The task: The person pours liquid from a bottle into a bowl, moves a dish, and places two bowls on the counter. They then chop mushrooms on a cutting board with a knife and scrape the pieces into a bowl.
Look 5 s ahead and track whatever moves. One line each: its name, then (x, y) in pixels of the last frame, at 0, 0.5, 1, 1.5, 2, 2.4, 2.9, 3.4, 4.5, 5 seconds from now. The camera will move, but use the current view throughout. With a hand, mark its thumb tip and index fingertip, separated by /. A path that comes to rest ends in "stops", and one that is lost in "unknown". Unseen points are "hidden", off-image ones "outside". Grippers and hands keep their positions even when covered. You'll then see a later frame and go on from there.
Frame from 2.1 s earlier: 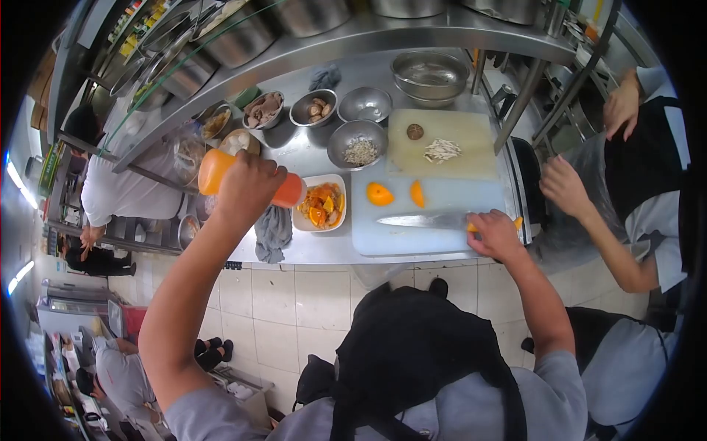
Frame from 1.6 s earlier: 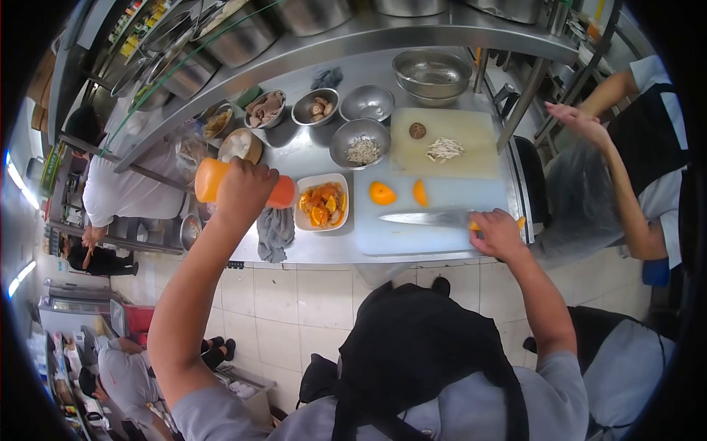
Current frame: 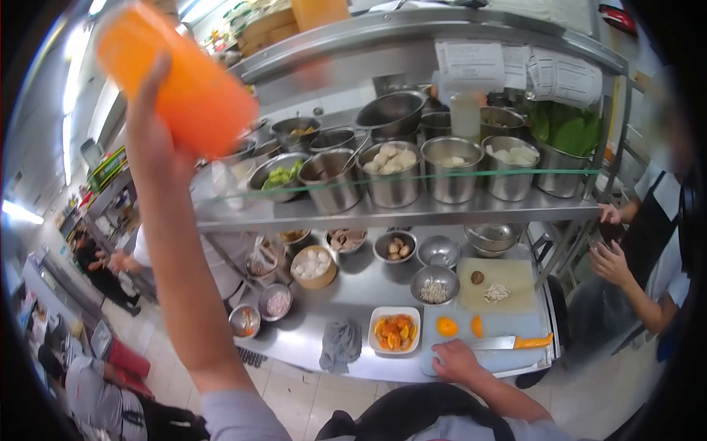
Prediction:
square white dish of orange food: (394, 331) (394, 331) (394, 331) (393, 326) (347, 359) outside outside outside hidden hidden
gray cloth: (340, 344) (340, 344) (340, 344) (338, 340) hidden hidden hidden hidden (354, 339) (353, 343)

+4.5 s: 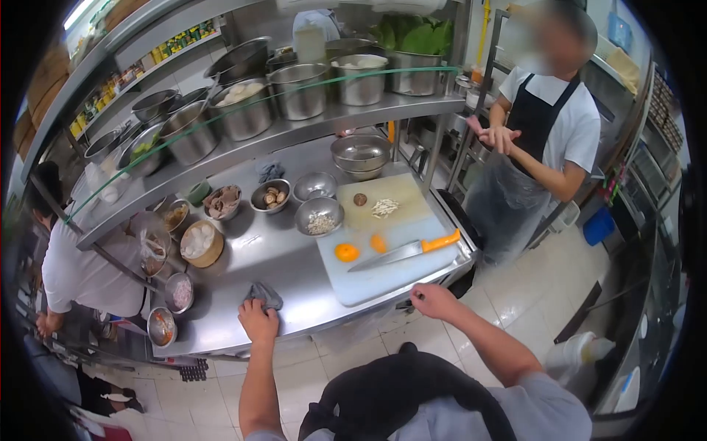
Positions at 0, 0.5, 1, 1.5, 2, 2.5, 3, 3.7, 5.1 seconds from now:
orange-handled knife: (407, 250) (407, 252) (418, 254) (418, 254) (418, 254) (418, 254) (418, 254) (414, 256) (484, 290)
gray cloth: (263, 298) (264, 303) (264, 303) (264, 303) (264, 303) (264, 303) (264, 303) (275, 244) (283, 275)
orange half: (347, 252) (347, 252) (341, 251) (335, 250) (327, 284) (137, 115) hidden hidden hidden
orange wedge: (378, 243) (378, 243) (373, 241) (367, 241) (346, 252) hidden hidden hidden hidden
left hand: (270, 311)/(264, 303) (348, 255)/(342, 240) (351, 260)/(349, 252) (337, 252)/(336, 244) (315, 262)/(328, 264) (148, 105)/(146, 109) (223, 256)/(219, 248) (282, 248)/(276, 238) (399, 181)/(386, 179)
right hand: (414, 298)/(414, 296) (436, 255)/(429, 241) (381, 245)/(385, 241) (372, 250)/(378, 242) (344, 261)/(354, 251) (348, 265)/(346, 251) (394, 286)/(394, 275) (438, 257)/(438, 252) (505, 305)/(510, 303)

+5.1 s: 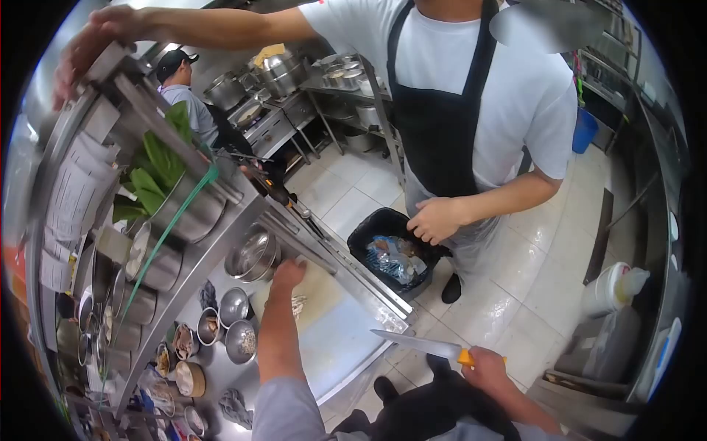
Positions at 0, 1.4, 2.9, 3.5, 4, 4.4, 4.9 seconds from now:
orange-handled knife: (440, 348) (364, 357) (308, 303) stops
thin yellow cutting board: (306, 298) (308, 336) stops
left hand: (303, 262)/(292, 262) (235, 403)/(220, 398) (296, 426)/(300, 425) (291, 406)/(292, 396) (302, 412)/(301, 404) (303, 412)/(300, 406) outside/(300, 435)
right hand: (465, 367)/(473, 361) (399, 379)/(407, 367) (382, 400)/(386, 401) (323, 410)/(323, 402) (310, 401)/(309, 395) (318, 403)/(317, 396) (324, 427)/(320, 417)

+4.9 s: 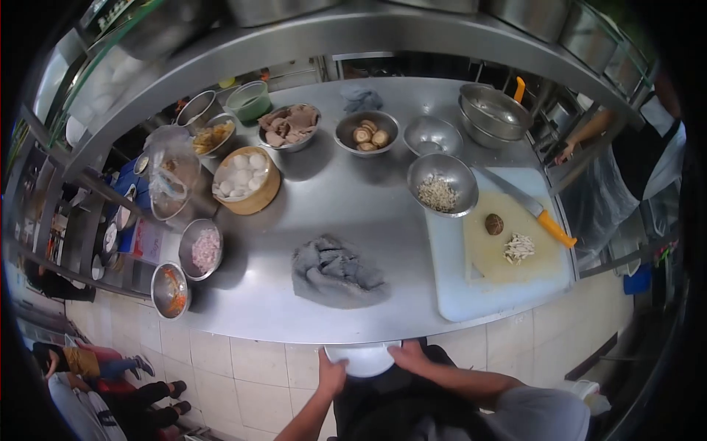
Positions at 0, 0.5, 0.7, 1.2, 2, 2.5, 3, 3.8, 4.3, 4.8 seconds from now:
gray cloth: (338, 272) (338, 272) (338, 272) (338, 272) (338, 272) (336, 269) (252, 273) stops
large white bowl: (362, 361) (274, 351) (307, 220) (341, 195) (296, 191) (297, 179) stops
large white bowl: (362, 356) (273, 346) (306, 214) (341, 188) (386, 207) (389, 186) stops
left hand: (346, 360)/(333, 344) (260, 382)/(243, 353) (272, 251)/(271, 225) (297, 200)/(286, 177) (306, 236)/(292, 231) (331, 301)/(331, 279) (340, 374)/(339, 367) (368, 326)/(366, 319) (353, 318)/(352, 311) (324, 317)/(324, 311)
right hand: (387, 351)/(387, 336) (318, 350)/(315, 304) (343, 228)/(352, 189) (389, 208)/(398, 165) (399, 238)/(416, 218) (375, 352)/(382, 355) unknown

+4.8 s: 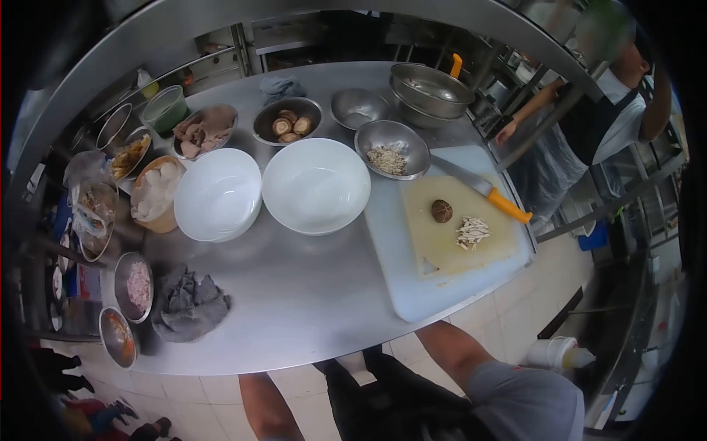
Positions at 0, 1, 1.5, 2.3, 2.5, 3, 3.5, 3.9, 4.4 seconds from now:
orange-handled knife: (483, 187) (483, 187) (483, 187) (483, 187) (483, 187) (514, 210) (525, 244) stops
small shallow white bowl: hidden (278, 439) (321, 109) (358, 83) (366, 78) (381, 68) stops
whole brown mushroom cap: (441, 211) (441, 211) (441, 211) (441, 211) (441, 211) (441, 211) (441, 211) (417, 199) (411, 238)
left hand: (276, 333)/(276, 326) outside/(257, 439) (282, 122)/(283, 108) (355, 93)/(343, 84) (407, 134)/(399, 126) (469, 242)/(475, 214) (486, 243)/(482, 220) (432, 223)/(430, 207) (438, 191)/(434, 177)

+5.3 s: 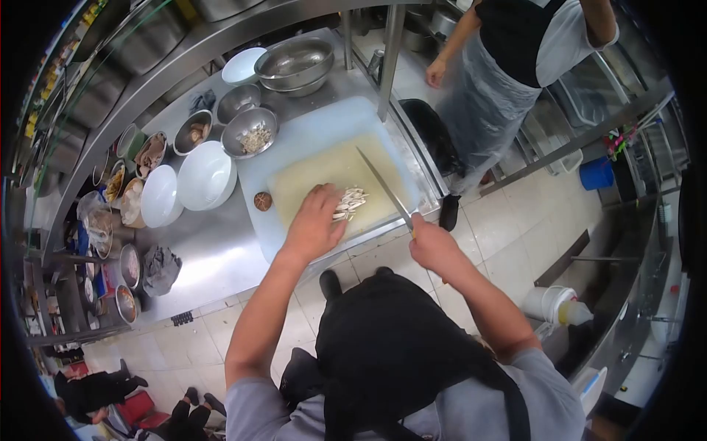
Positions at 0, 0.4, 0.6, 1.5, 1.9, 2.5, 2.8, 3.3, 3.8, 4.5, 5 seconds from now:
orange-handled knife: (402, 209) (391, 224) (391, 231) (384, 225) (380, 222) (381, 220) (387, 236) (380, 227) (372, 217) (373, 220) (370, 215)
pile of sliced mushroom strips: (349, 203) (357, 197) stops
left hand: (339, 216)/(339, 192) (356, 204)/(356, 186) (356, 200)/(357, 190) (357, 197)/(358, 191) (355, 197)/(357, 192) (351, 203)/(355, 192) (350, 200)/(355, 192) (350, 198)/(353, 192) (350, 197)/(351, 192) (348, 199)/(348, 195) (345, 201)/(347, 195)
right hand: (417, 239)/(417, 225) (409, 265)/(410, 252) (410, 275)/(411, 262) (404, 269)/(406, 256) (400, 265)/(402, 252) (399, 256)/(399, 242) (408, 272)/(407, 259) (399, 265)/(399, 252) (396, 256)/(395, 244) stops

